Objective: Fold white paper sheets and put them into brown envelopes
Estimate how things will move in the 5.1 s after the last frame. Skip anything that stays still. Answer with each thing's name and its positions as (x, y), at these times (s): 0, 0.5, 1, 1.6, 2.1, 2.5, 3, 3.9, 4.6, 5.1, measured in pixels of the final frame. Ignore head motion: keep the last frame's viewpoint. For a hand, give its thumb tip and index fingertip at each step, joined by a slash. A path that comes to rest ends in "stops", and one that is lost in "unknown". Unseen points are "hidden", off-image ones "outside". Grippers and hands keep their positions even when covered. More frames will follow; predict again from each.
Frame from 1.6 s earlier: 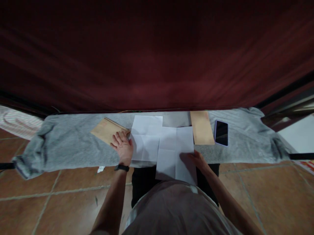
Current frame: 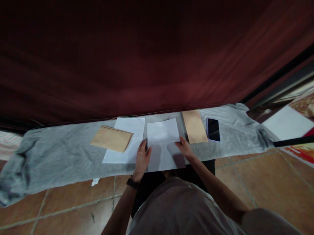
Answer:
white paper sheet: (164, 143) (163, 142) (163, 143) (163, 143) (164, 144) (164, 118) (165, 139) (167, 148) (167, 147) (166, 151)
left hand: (148, 147)/(145, 140) (163, 146)/(163, 136) (156, 149)/(151, 139) (153, 152)/(149, 143) unknown
right hand: (175, 142)/(175, 141) (164, 146)/(162, 138) (172, 145)/(174, 136) (174, 155)/(175, 144) (178, 149)/(180, 138) (179, 126)/(179, 119) (182, 147)/(178, 142) (183, 160)/(174, 153) (186, 161)/(176, 156) (184, 168)/(173, 164)

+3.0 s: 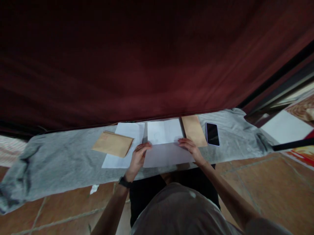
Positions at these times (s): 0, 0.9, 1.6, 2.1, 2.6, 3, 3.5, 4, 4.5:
white paper sheet: (165, 143) (168, 152) (168, 152) (166, 156) (165, 148) (164, 144) stops
left hand: (148, 151)/(152, 149) (174, 143)/(174, 136) (147, 174)/(158, 163) (147, 175)/(161, 169) (151, 154)/(151, 158) (151, 142)/(151, 146) (152, 141)/(150, 142) (152, 141)/(150, 142) (166, 146)/(165, 138)
right hand: (182, 151)/(178, 146) (184, 165)/(175, 158) (186, 166)/(177, 161) (185, 173)/(174, 168) (179, 153)/(179, 153) (178, 144)/(180, 144) (177, 142)/(179, 135) (165, 149)/(167, 140) (168, 148)/(167, 140)

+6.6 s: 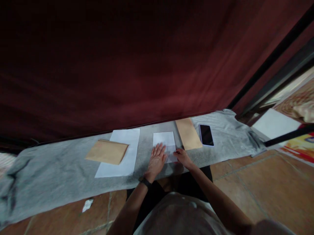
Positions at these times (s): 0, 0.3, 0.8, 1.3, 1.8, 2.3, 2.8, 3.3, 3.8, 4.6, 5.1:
white paper sheet: (165, 147) (163, 153) (164, 151) (165, 153) (165, 153) (165, 152) (165, 154) (164, 150) stops
left hand: (165, 155)/(165, 146) (169, 150)/(169, 143) (161, 167)/(162, 155) (153, 171)/(162, 161) (154, 172)/(162, 161) (157, 170)/(162, 161) (158, 172)/(161, 168) (156, 158)/(157, 158) (155, 155)/(155, 157) (154, 151)/(152, 154) (154, 149)/(152, 151)
right hand: (174, 154)/(172, 156) (175, 156)/(176, 158) (174, 156)/(173, 158) (176, 154)/(173, 153) (159, 153)/(154, 148) (173, 151)/(165, 147) (177, 166)/(173, 163) (175, 154)/(175, 158) (174, 151)/(175, 152) (172, 148)/(176, 142) (169, 152)/(172, 144)

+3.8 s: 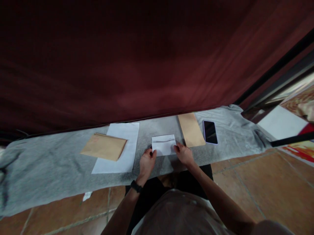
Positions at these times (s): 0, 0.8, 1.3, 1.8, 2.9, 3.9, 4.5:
left hand: (155, 151)/(155, 154) (154, 148)/(152, 150) (154, 146)/(152, 147) (154, 146)/(153, 147) (155, 159)/(152, 162) (165, 155)/(164, 146) (159, 151)/(156, 142)
right hand: (176, 148)/(176, 149) (173, 145)/(178, 139) (170, 149)/(173, 141) (165, 157)/(163, 147) (167, 136)/(165, 132) (161, 163)/(158, 155) (166, 167)/(162, 159)

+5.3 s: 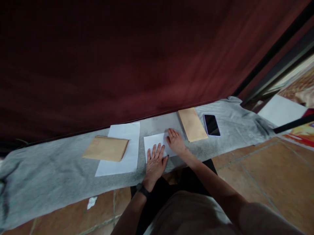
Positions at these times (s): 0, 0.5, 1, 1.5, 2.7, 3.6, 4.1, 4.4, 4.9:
left hand: (166, 157)/(164, 147) (166, 157)/(164, 147) (165, 158)/(166, 148) (165, 146)/(164, 137) (166, 157)/(165, 148) (166, 148)/(165, 141) (167, 167)/(167, 155) (169, 168)/(168, 157) (169, 170)/(168, 157)
right hand: (168, 139)/(168, 131) (177, 143)/(177, 142) (167, 150)/(165, 141) (167, 152)/(166, 143) (169, 162)/(164, 156) (169, 164)/(164, 158) (171, 159)/(164, 156) (166, 152)/(161, 148) (163, 144)/(160, 137)

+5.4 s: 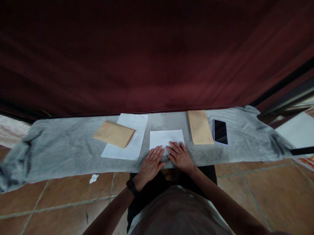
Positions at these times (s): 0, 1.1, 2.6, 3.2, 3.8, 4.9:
left hand: (164, 163)/(164, 151) (170, 142)/(169, 133) (167, 141)/(167, 133) (163, 147)/(165, 137) (158, 142)/(153, 133) (169, 144)/(168, 135)
right hand: (169, 156)/(166, 149) (172, 164)/(167, 155) (168, 156)/(167, 148) (165, 144)/(163, 137) (173, 142)/(175, 133) (173, 142)/(175, 134)

